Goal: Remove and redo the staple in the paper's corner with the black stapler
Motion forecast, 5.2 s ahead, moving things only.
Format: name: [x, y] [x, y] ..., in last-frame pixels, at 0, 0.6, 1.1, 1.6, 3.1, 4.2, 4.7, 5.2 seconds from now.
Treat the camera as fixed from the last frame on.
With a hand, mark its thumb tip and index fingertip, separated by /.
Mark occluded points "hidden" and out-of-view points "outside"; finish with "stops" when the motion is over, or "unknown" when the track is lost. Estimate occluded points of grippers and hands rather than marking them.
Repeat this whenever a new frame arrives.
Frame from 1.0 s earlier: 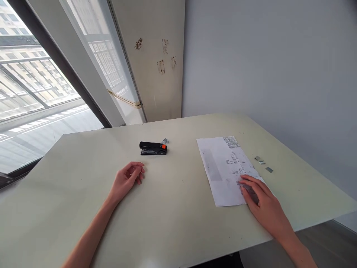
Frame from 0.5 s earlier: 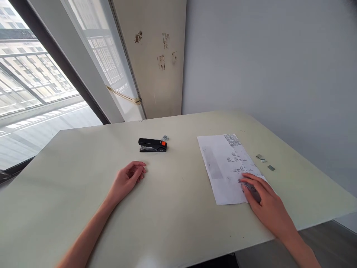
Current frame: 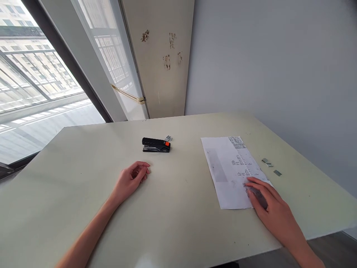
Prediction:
black stapler: [156, 145] [156, 145] [156, 145] [156, 145] [156, 145] [157, 145] [180, 157] [217, 188]
printed white paper sheets: [233, 170] [233, 170] [232, 171] [216, 186] [148, 211] [145, 207] stops
left hand: [148, 167]/[149, 168] [147, 167]/[149, 169] [147, 168]/[149, 170] [147, 169]/[149, 171] [146, 179]/[146, 170] [159, 147]/[155, 142] [183, 161]/[177, 154] [219, 193]/[213, 185]
right hand: [250, 193]/[246, 186] [249, 193]/[245, 186] [248, 194]/[244, 187] [237, 210]/[230, 201] [225, 215]/[219, 214] [229, 216]/[220, 216] [230, 215]/[220, 216] [242, 199]/[238, 187]

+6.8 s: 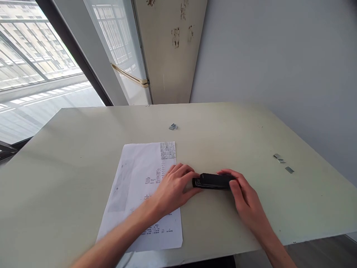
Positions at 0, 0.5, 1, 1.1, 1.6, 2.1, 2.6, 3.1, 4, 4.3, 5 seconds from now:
black stapler: [215, 182] [219, 181] [222, 176] [223, 176] [222, 176] [223, 177] [222, 177] [223, 176] [223, 176] [222, 176] [224, 181]
short strip of staples: hidden hidden hidden hidden hidden hidden [164, 158] [160, 172] [194, 178] hidden hidden
small pile of staple strips: [173, 127] [173, 127] [173, 127] [173, 127] [173, 128] [167, 137] stops
left hand: [202, 190]/[201, 181] [192, 183]/[190, 180] [181, 148]/[178, 141] [175, 135]/[172, 128] [179, 130]/[179, 130] [166, 139]/[160, 138] [169, 162]/[166, 158] [162, 176]/[162, 170] [193, 179]/[196, 176] [194, 178]/[196, 176] [191, 187]/[191, 185]
right hand: [229, 179]/[222, 172] [222, 183]/[222, 176] [227, 181]/[226, 172] [228, 181]/[226, 171] [230, 181]/[226, 170] [231, 182]/[227, 170] stops

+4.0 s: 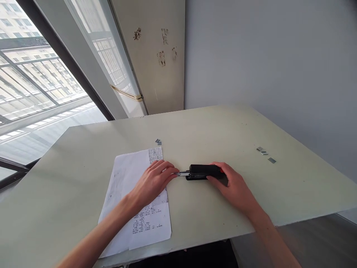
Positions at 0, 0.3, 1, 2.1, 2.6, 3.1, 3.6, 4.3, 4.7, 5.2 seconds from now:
black stapler: [206, 172] [205, 172] [206, 176] [204, 181] [204, 181] [205, 182] [206, 181] [200, 183] [199, 182] [198, 180]
printed white paper sheets: [137, 198] [137, 198] [137, 198] [137, 198] [137, 202] [151, 221] [168, 224] [174, 222] [178, 225] [179, 226]
left hand: [176, 175]/[180, 173] [177, 175]/[181, 173] [174, 182]/[176, 181] [187, 184]/[184, 175] [141, 151]/[140, 154] [164, 163]/[160, 166] [170, 167]/[167, 162] [174, 221]/[181, 194] [179, 229]/[186, 199] [181, 225]/[187, 197]
right hand: [210, 175]/[209, 167] [210, 175]/[209, 166] [209, 177]/[208, 169] [207, 183]/[206, 178] [206, 184]/[206, 178] [205, 184]/[205, 178] [205, 185]/[205, 177] [191, 165]/[186, 161] [189, 165]/[185, 162] [187, 162]/[183, 163]

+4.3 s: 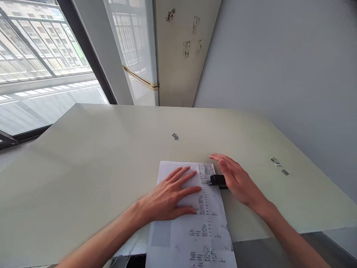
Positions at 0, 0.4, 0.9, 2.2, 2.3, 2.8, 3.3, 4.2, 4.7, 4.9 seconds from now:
printed white paper sheets: [190, 216] [192, 219] [194, 220] [195, 220] stops
left hand: [197, 215]/[202, 190] [202, 224]/[208, 195] [204, 221]/[208, 194] stops
right hand: [220, 163]/[209, 157] [216, 162]/[206, 159] [213, 159]/[204, 159] [213, 159]/[204, 160] [212, 159]/[203, 160] [211, 160]/[203, 160] [211, 160]/[203, 160] [209, 161]/[203, 161] [206, 165]/[201, 156] [206, 164]/[201, 156]

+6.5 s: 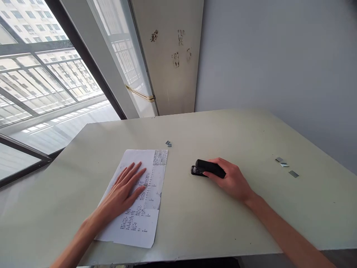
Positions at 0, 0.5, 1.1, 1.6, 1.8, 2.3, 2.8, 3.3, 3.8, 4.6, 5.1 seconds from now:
black stapler: [209, 169] [209, 169] [210, 169] [208, 173] [209, 174] [208, 174] [207, 173] [211, 175] [214, 178] [215, 167] [211, 169]
printed white paper sheets: [136, 195] [144, 186] stops
short strip of staples: hidden hidden hidden hidden hidden hidden hidden hidden hidden [173, 169] [183, 179]
left hand: [143, 188]/[147, 169] [152, 179]/[153, 163] [178, 176]/[179, 168] [196, 178]/[196, 173] [197, 178]/[196, 175] [195, 180]/[194, 176] [188, 178]/[188, 176] [188, 172]/[193, 169] [175, 156]/[188, 159] [183, 164]/[183, 151] [193, 181]/[198, 163]
right hand: [206, 172]/[206, 166] [206, 172]/[207, 167] [207, 172]/[207, 167] [215, 163]/[209, 166] [221, 159]/[216, 160] [222, 160]/[215, 162] [207, 176]/[208, 170] [210, 170]/[207, 166] [212, 171]/[205, 167] [214, 165]/[214, 157] [209, 168]/[209, 159]

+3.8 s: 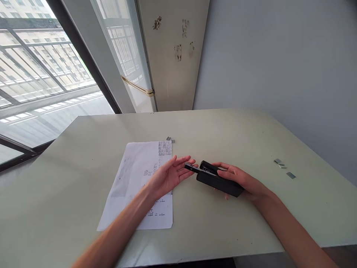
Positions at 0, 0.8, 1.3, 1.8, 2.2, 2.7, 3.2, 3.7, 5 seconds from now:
black stapler: [219, 179] [220, 168] [216, 170] [218, 166] [222, 163] [220, 160] [189, 150] [151, 134] [148, 132]
short strip of staples: hidden [174, 168] [185, 179] [176, 171] [177, 170] hidden hidden hidden hidden
left hand: [178, 155]/[191, 159] [186, 164]/[185, 150] [196, 182]/[201, 163] [172, 156]/[182, 156] [171, 158]/[179, 153] [164, 157]/[166, 155] [164, 158]/[162, 163] [166, 160]/[164, 165] [168, 153]/[177, 153]
right hand: [216, 171]/[207, 167] [219, 166]/[217, 157] [214, 168]/[213, 159] [216, 165]/[216, 155] [221, 161]/[225, 152] [217, 159]/[222, 151] [187, 150]/[192, 141] [147, 137]/[149, 128] [246, 158]/[245, 158]

